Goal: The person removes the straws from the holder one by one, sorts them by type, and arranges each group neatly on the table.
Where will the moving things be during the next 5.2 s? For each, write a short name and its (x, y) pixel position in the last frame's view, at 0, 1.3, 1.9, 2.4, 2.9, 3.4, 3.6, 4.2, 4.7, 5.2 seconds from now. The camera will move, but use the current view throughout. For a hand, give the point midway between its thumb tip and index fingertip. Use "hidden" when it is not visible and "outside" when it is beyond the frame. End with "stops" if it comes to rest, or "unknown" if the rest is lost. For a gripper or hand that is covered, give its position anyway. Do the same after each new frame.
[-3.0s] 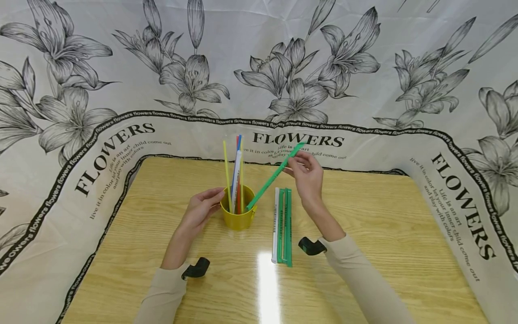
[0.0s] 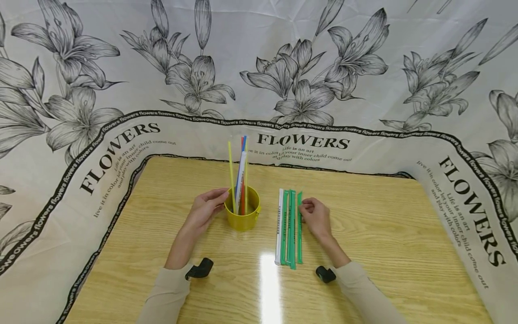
white paper-wrapped straw: (240, 179) (240, 179) (240, 179) (240, 179) (240, 179) (239, 180) (241, 180) (250, 181) (262, 177) (278, 173)
right hand: (308, 203) (303, 180) (290, 171) (274, 167) (256, 168) (251, 172) (252, 173) (264, 169) (276, 163) (297, 155)

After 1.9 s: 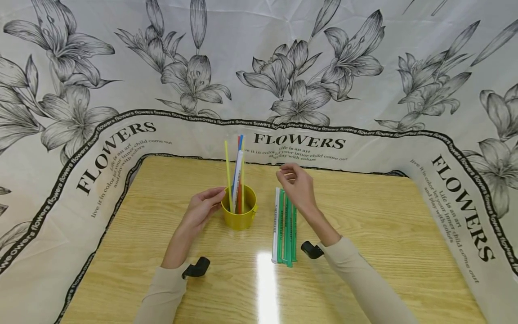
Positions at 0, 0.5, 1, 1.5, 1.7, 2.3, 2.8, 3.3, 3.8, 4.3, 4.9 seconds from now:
white paper-wrapped straw: (236, 178) (236, 178) (236, 178) (235, 179) (237, 180) (247, 180) (259, 177) (274, 172) (288, 173) (296, 187) (304, 203)
right hand: (287, 171) (270, 167) (252, 168) (247, 172) (248, 173) (260, 169) (272, 163) (293, 155) (307, 155) (312, 167) (316, 180)

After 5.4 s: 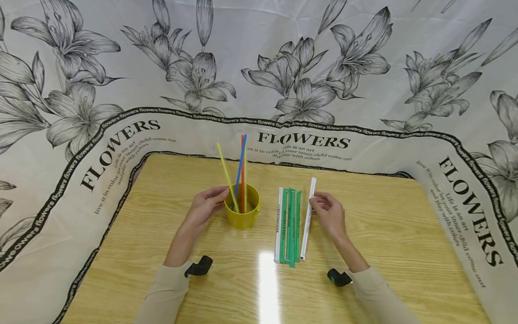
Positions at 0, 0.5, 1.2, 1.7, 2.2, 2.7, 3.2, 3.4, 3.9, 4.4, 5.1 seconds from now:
white paper-wrapped straw: (308, 219) (305, 226) stops
yellow plastic straw: (246, 176) (246, 176) (246, 176) (246, 176) (246, 176) (246, 176) (246, 176) (246, 176) (247, 175) (260, 172) (279, 165)
right hand: (319, 196) (314, 203) (312, 200) (302, 189) (289, 178) (277, 170) (263, 169) (258, 169) (256, 171) (268, 167) (292, 155)

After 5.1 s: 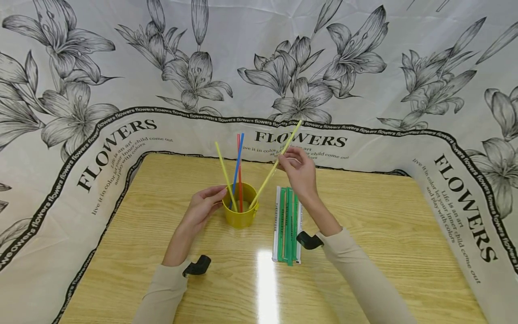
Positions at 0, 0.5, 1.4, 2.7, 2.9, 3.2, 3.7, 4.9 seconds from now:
yellow plastic straw: (276, 165) (294, 163) (314, 183) (331, 218) (330, 223) (330, 227) (328, 228) (330, 212)
right hand: (289, 154) (309, 153) (326, 171) (340, 202) (339, 206) (337, 210) (335, 212) (330, 195)

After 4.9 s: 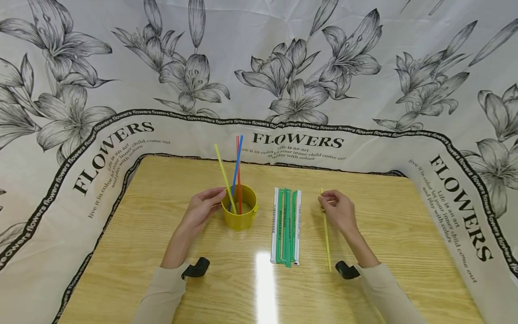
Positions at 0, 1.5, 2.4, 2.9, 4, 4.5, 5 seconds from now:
red plastic straw: (240, 176) (240, 176) (240, 176) (240, 175) (258, 171) (274, 164) (279, 163)
right hand: (328, 196) (288, 169) (258, 169) (248, 171) (265, 164) (283, 154) (290, 152)

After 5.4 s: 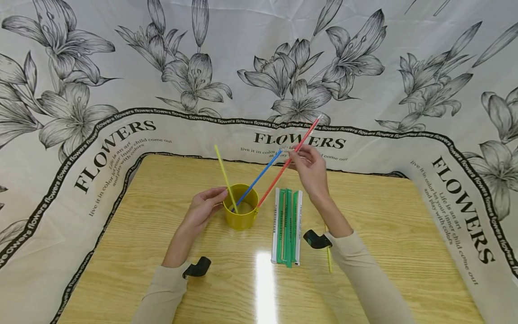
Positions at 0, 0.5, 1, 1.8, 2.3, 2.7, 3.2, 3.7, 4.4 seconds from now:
red plastic straw: (289, 162) (303, 169) (315, 184) (331, 206) (338, 217) (336, 225) (334, 228) stops
right hand: (300, 151) (312, 157) (325, 171) (339, 190) (345, 203) (342, 208) (338, 211) (338, 211) (330, 193)

